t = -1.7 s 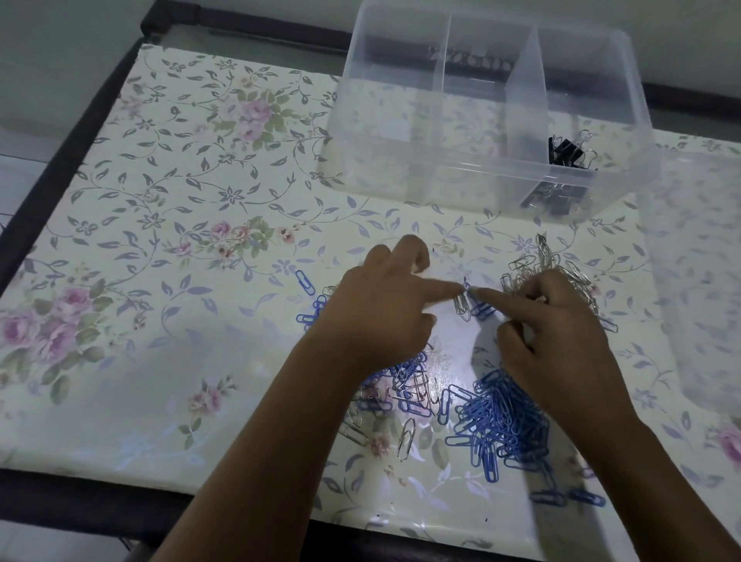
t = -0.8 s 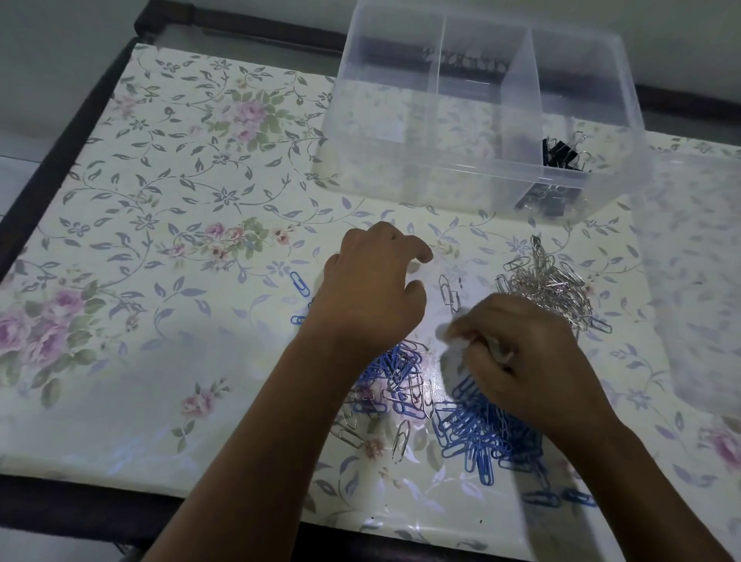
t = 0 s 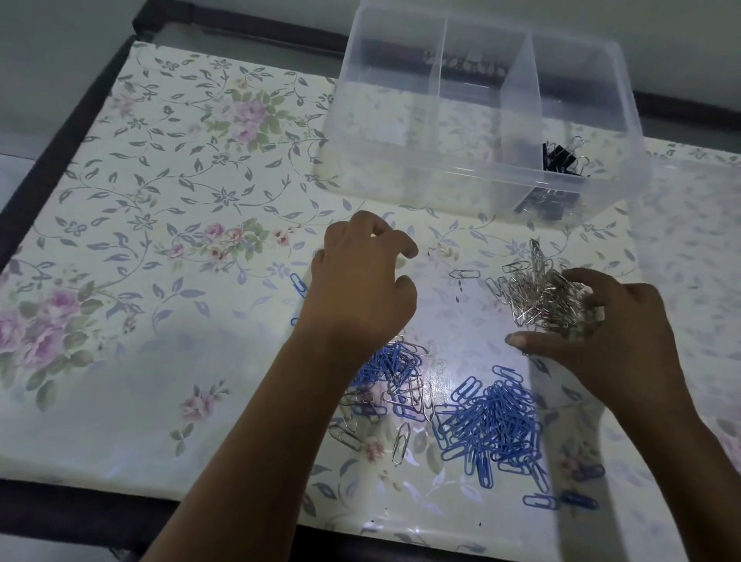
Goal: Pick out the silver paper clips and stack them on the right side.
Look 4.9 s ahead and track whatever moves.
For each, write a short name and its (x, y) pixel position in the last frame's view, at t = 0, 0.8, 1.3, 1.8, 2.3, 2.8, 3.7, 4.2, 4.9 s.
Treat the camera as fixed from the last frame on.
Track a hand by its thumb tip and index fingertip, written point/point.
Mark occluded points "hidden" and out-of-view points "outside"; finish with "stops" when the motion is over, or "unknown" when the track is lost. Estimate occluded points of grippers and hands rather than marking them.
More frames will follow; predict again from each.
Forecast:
pile of silver paper clips: (544, 294) (528, 285) (532, 274) stops
silver paper clip: (464, 275) (464, 275) (464, 275) (464, 275) (464, 275) (463, 275) (438, 260) stops
left hand: (397, 271)/(411, 245) (410, 281)/(415, 259) (408, 296)/(373, 228) (373, 257)/(368, 221) (385, 279)/(402, 272) (382, 268)/(400, 258) (391, 265)/(405, 258) (404, 289)/(420, 279) (384, 263)/(402, 256)
right hand: (506, 338)/(553, 270) (510, 329)/(541, 310) (496, 308)/(483, 294) (486, 309)/(470, 291) (448, 333)/(423, 285) (465, 320)/(451, 282) (459, 328)/(429, 312) (467, 329)/(437, 323) (472, 336)/(445, 339)

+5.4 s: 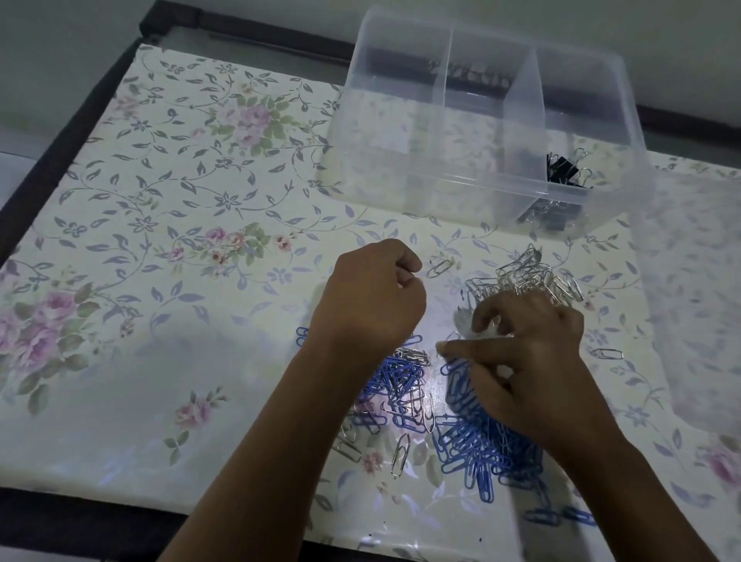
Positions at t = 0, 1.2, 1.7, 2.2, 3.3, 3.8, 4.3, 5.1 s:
left hand: (403, 268)/(421, 262) (390, 266)/(408, 257) (396, 274)/(410, 267) (401, 268)/(418, 259) (394, 264)/(408, 252) (394, 265)/(408, 252) (390, 264)/(405, 253) (368, 310)/(350, 282)
right hand: (470, 356)/(438, 350) (484, 348)/(439, 316) (476, 349)/(437, 315) (479, 348)/(457, 362) (485, 341)/(449, 338) (478, 345)/(432, 316) (459, 355)/(416, 343) (458, 354)/(421, 320)

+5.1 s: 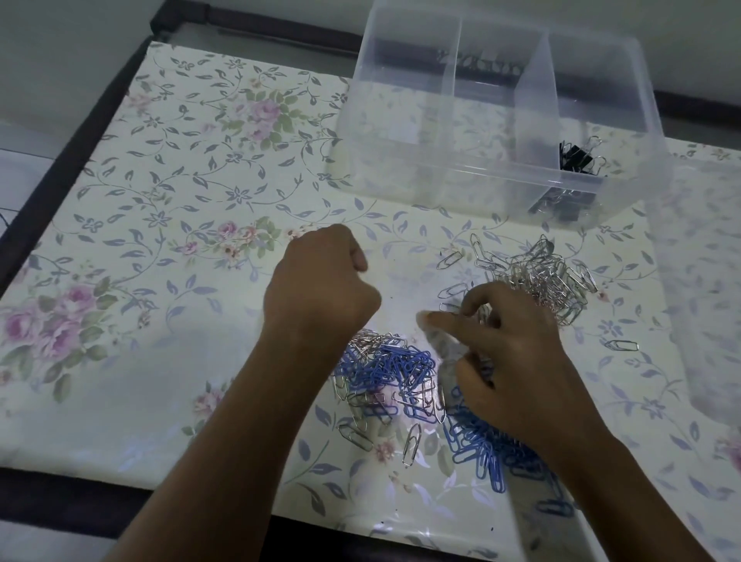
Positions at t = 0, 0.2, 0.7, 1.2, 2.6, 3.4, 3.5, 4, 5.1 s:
left hand: (378, 302)/(361, 273) (364, 349)/(309, 290) (363, 273)/(331, 263) (356, 258)/(370, 264) (379, 234)/(378, 234) (383, 234)/(385, 229) (380, 237)/(382, 234) (383, 240)/(385, 235) (401, 241)/(407, 240)
right hand: (469, 345)/(432, 312) (483, 330)/(449, 300) (455, 335)/(424, 313) (441, 336)/(411, 298) (421, 305)/(421, 266) (433, 307)/(426, 290) (432, 323)/(418, 313) (455, 334)/(422, 317) (468, 351)/(425, 339)

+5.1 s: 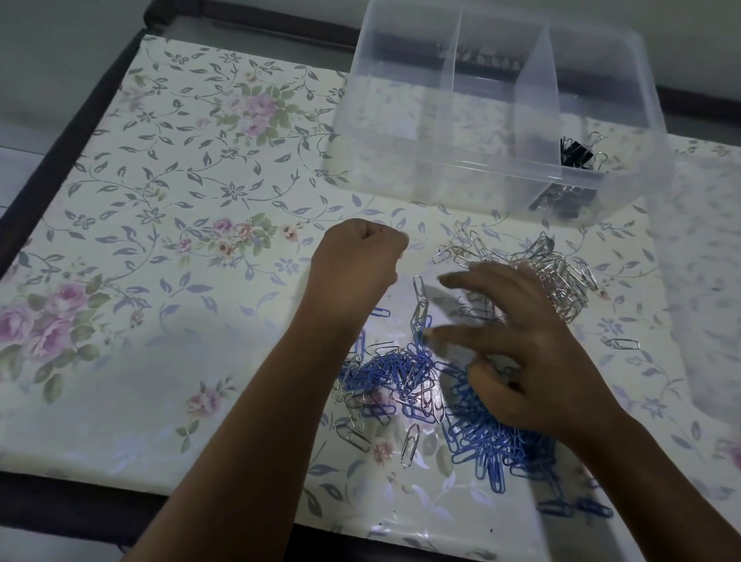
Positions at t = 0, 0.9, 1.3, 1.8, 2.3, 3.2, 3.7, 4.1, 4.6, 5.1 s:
mixed blue and silver paper clips: (389, 377) (389, 377) (382, 379) (385, 374) (416, 404) stops
left hand: (399, 238)/(405, 237) (398, 232)/(406, 232) (408, 356)/(402, 301) (377, 286)/(371, 260) (410, 326)/(408, 246) (442, 432)/(425, 321) (438, 404)/(432, 307) (432, 408)/(424, 311) (417, 368)/(410, 284) (388, 342)/(403, 311)
right hand: (467, 350)/(424, 337) (459, 327)/(437, 290) (411, 355)/(418, 328) (431, 321)/(420, 308) (464, 313)/(438, 295) (517, 454)/(482, 383) (472, 351)/(433, 273) (501, 361)/(451, 301) (499, 451)/(459, 387) (467, 413)/(423, 376)

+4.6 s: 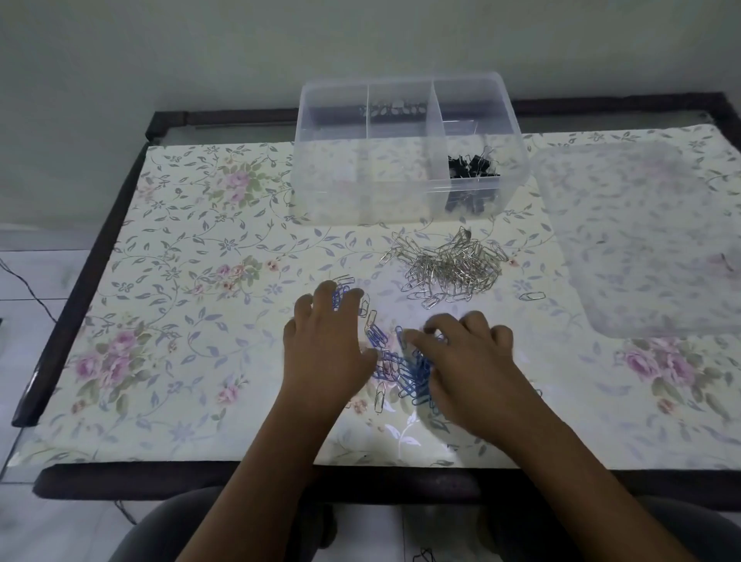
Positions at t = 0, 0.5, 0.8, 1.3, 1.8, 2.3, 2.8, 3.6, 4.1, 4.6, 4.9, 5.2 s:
left hand: (375, 340)/(359, 282) (353, 327)/(360, 303) (350, 321)/(373, 316) (348, 336)/(377, 314) (384, 334)/(399, 274) (341, 316)/(337, 269) (328, 309)/(322, 274) (326, 311)/(317, 270) (362, 327)/(376, 278) (367, 327)/(393, 285) (376, 330)/(398, 301) (382, 334)/(409, 308)
right hand: (442, 387)/(409, 349) (410, 362)/(382, 347) (430, 339)/(405, 332) (442, 339)/(419, 337) (451, 329)/(425, 288) (414, 321)/(400, 296) (408, 318)/(396, 292) (411, 310)/(406, 318) (430, 319)/(420, 302) (418, 331)/(399, 304) (424, 325)/(411, 300) (416, 319)/(400, 292)

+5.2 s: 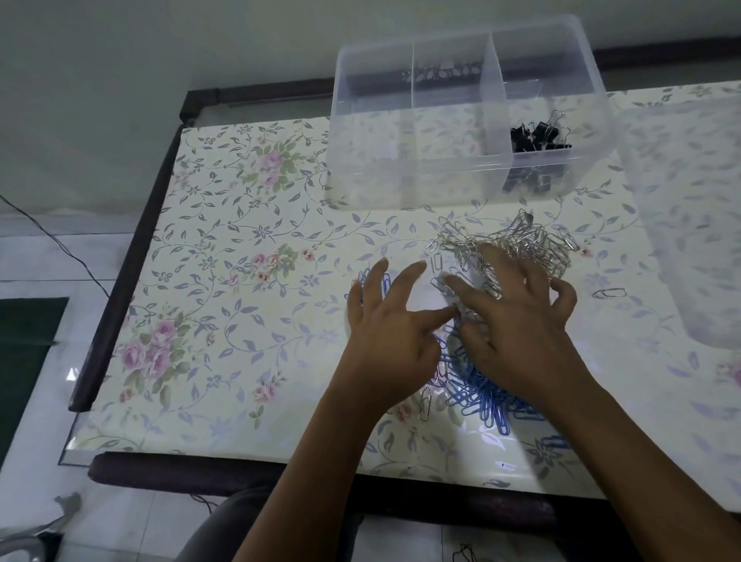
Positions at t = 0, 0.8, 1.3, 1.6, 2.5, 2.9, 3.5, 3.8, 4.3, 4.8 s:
left hand: (428, 335)/(459, 304) (375, 298)/(373, 276) (399, 305)/(407, 271) (406, 317)/(428, 286) (394, 318)/(396, 267) (411, 321)/(418, 270) (391, 310)/(393, 266) (425, 337)/(440, 295) (380, 323)/(388, 277) (391, 329)/(406, 282)
right hand: (468, 319)/(448, 287) (506, 324)/(472, 326) (505, 321)/(470, 306) (506, 319)/(477, 272) (479, 338)/(442, 307) (446, 306)/(426, 274) (437, 329)/(418, 317) (478, 290)/(463, 263) (458, 338)/(426, 329) (457, 321)/(429, 290)

